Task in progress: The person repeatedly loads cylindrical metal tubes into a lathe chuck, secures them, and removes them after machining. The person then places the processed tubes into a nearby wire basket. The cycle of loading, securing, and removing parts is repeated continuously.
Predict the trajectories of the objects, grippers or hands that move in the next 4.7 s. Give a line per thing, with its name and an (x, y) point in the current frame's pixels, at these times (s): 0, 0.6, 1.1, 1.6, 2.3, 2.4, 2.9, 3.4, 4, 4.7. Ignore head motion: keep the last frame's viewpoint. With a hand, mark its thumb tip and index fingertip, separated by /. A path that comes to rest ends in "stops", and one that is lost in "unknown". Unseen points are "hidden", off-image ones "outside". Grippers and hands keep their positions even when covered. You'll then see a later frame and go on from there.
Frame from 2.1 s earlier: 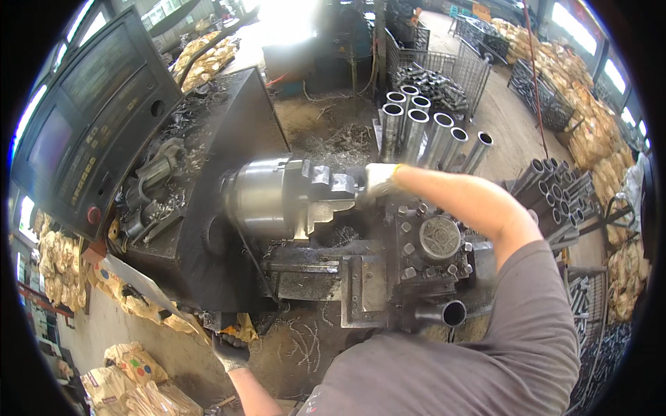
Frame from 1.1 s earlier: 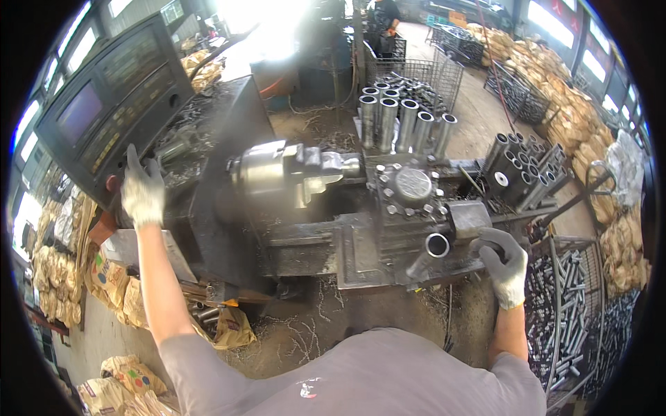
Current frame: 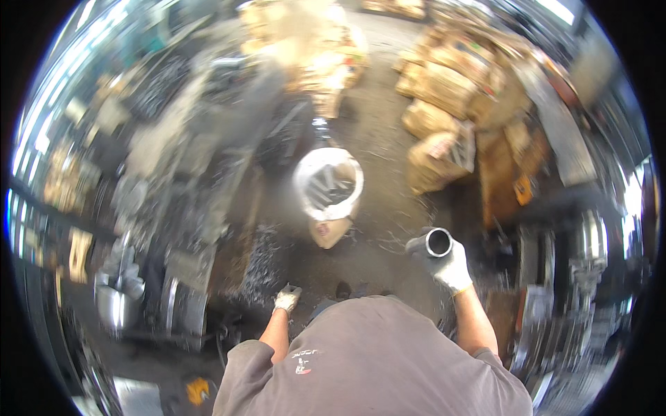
flared steel tube: (431, 244) (207, 215) (174, 211) (174, 211) (174, 211) (174, 211) (174, 211) (174, 211) (174, 211) (183, 262)
flared steel tube: hidden (125, 238) (125, 238) (133, 239) (137, 241) (136, 236) (119, 166) (131, 267) (257, 224) hidden
split steel sleeve half: hidden hidden hidden hidden hidden hidden hidden (167, 277) (203, 306) (205, 288)
split steel sleeve half: hidden hidden hidden hidden hidden hidden hidden (172, 263) (195, 267) (195, 267)
left hand: (300, 289)/(298, 290) (258, 401)/(257, 407) (223, 408)/(226, 400) (219, 323)/(222, 324) (131, 291)/(105, 289) (128, 289)/(104, 285) (108, 283)/(91, 281) (128, 276)/(144, 244) (183, 304)/(191, 288) (176, 280)/(196, 261)
right hand: (417, 249)/(424, 241) (214, 231)/(208, 217) (180, 190)/(179, 189) (152, 238)/(152, 237) (151, 236)/(147, 234) (148, 226)/(152, 227) (134, 175)/(132, 162) (143, 268)/(155, 278) (294, 221)/(290, 216) (202, 266)/(179, 257)

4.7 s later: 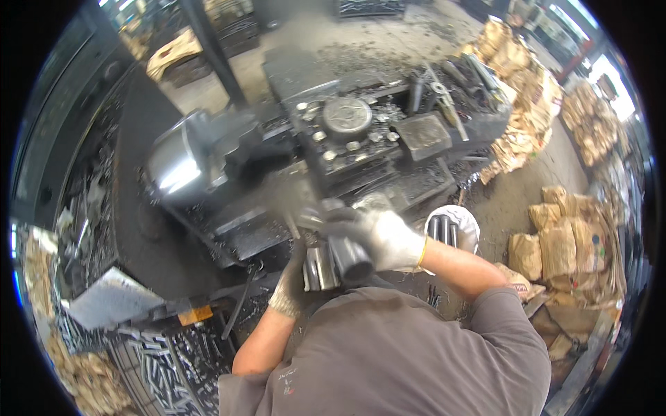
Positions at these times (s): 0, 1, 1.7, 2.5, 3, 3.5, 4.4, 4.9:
flared steel tube: (349, 255) (249, 101) (274, 126) (262, 120) (262, 120) hidden hidden hidden
split steel sleeve half: (321, 268) (223, 124) hidden hidden hidden hidden hidden hidden
left hand: (295, 232)/(329, 229) (292, 181)/(287, 175) (201, 338)/(213, 333) (113, 179)/(92, 163) (153, 173)/(139, 160) (454, 412)/(452, 409) outside/(412, 414) outside
right hand: (346, 256)/(329, 224) (287, 86)/(270, 74) (300, 134)/(300, 122) (329, 242)/(311, 227) (325, 280)/(313, 271) (318, 410)/(309, 407) outside (211, 414)/(211, 413)

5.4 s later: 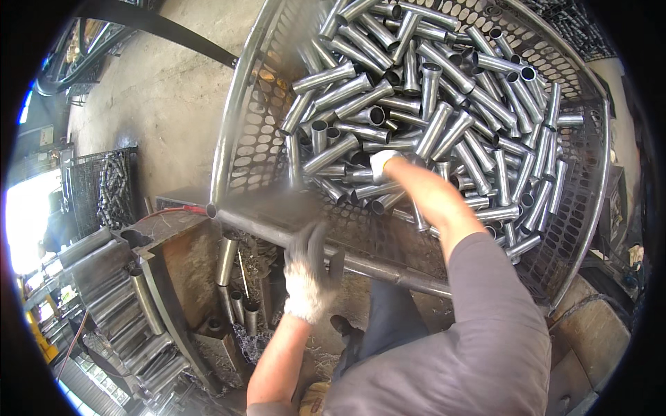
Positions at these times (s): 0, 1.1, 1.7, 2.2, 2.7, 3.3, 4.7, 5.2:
flared steel tube: hidden (252, 325) outside outside stops
left hand: (339, 256)/(326, 224) (338, 415)/outside outside outside outside outside outside outside
right hand: (373, 177)/(379, 170) (292, 316)/(272, 287) outside outside outside outside outside outside

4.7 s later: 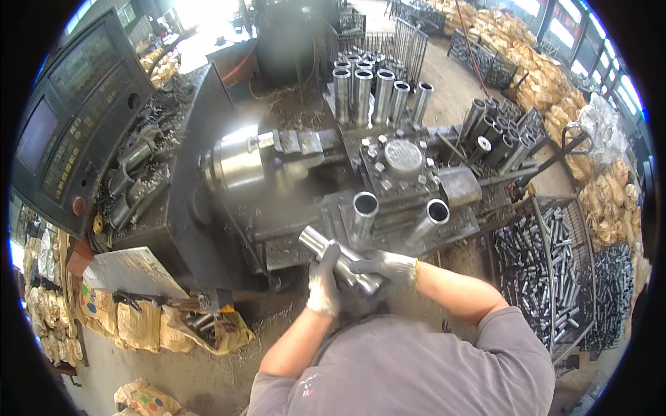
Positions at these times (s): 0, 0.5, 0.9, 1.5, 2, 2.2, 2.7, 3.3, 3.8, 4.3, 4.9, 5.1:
flared steel tube: (335, 257) (413, 269) (426, 225) (419, 223) (419, 223) (419, 223) (419, 223) (419, 223) (419, 223) (407, 235) outside outside
flared steel tube: (428, 223) (428, 223) (386, 249) (293, 283) (304, 141) (337, 140) (327, 151) (324, 148) (324, 148) (324, 148) hidden hidden
split steel sleeve half: (354, 281) (322, 285) (345, 252) (276, 281) (286, 157) hidden hidden hidden hidden hidden hidden hidden
split steel sleeve half: (365, 276) (340, 257) (338, 254) (334, 249) (283, 141) hidden hidden hidden hidden hidden hidden hidden
left hand: (334, 248)/(337, 241) (315, 264)/(320, 258) (396, 256)/(375, 239) (249, 272)/(283, 257) (262, 250)/(264, 233) (266, 296)/(268, 291) (208, 333)/(223, 335) (157, 295)/(138, 287) (146, 204)/(128, 190) (348, 370)/(341, 369) outside (481, 412)/(476, 406)
right hand: (347, 274)/(344, 274) (403, 285)/(395, 264) (410, 241)/(411, 219) (340, 257)/(340, 248) (339, 154)/(322, 124) (359, 139)/(354, 131) (350, 161)/(355, 153) (429, 139)/(425, 123) (476, 224)/(475, 207) (397, 247)/(398, 235) outside outside

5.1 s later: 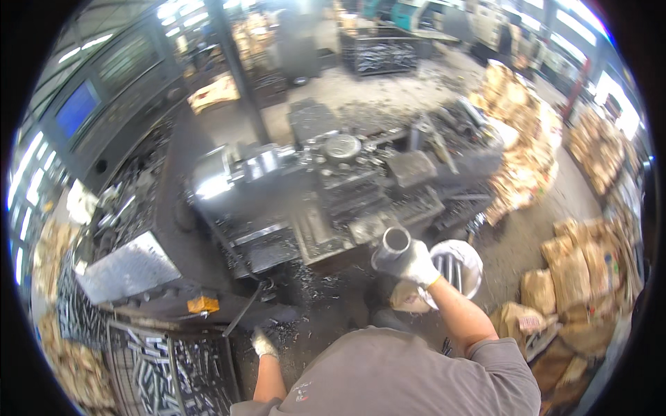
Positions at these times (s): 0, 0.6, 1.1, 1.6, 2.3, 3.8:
flared steel tube: (391, 249) (373, 202) stops
flared steel tube: (287, 158) (287, 158) (276, 167) (298, 155) (334, 76) (397, 278)
left hand: (259, 322)/(265, 325) (210, 321)/(215, 322) (245, 195)/(219, 171) (238, 167)/(224, 146) (231, 169)/(218, 148) (284, 244)/(305, 243)
right hand: (380, 261)/(389, 246) (374, 167)/(369, 162) (291, 175)/(287, 178) (305, 170)/(305, 164) (336, 103)/(348, 81) (415, 299)/(412, 292)

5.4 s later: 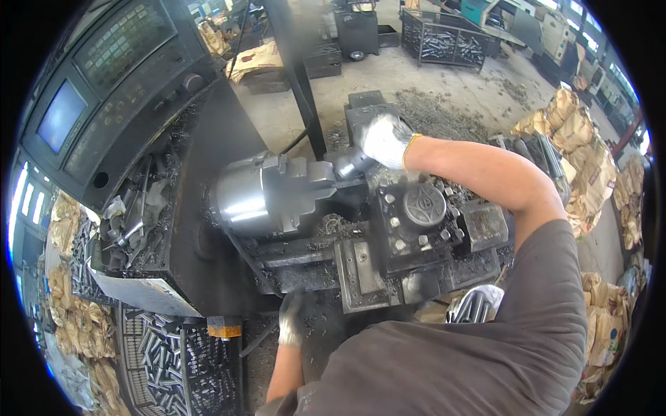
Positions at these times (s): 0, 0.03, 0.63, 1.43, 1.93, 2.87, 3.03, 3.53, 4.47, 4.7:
flared steel tube: (352, 163) (356, 168) (326, 178) (339, 182) (339, 182) hidden hidden hidden hidden hidden
left hand: (296, 293)/(301, 286) (294, 300)/(298, 295) (221, 344)/(234, 338) (223, 344)/(217, 341) (182, 130)/(157, 101) outside outside outside outside outside
right hand: (376, 164)/(367, 148) (378, 164)/(375, 153) (347, 202)/(347, 189) (376, 208)/(366, 191) (364, 333)/(353, 317) outside outside outside unknown

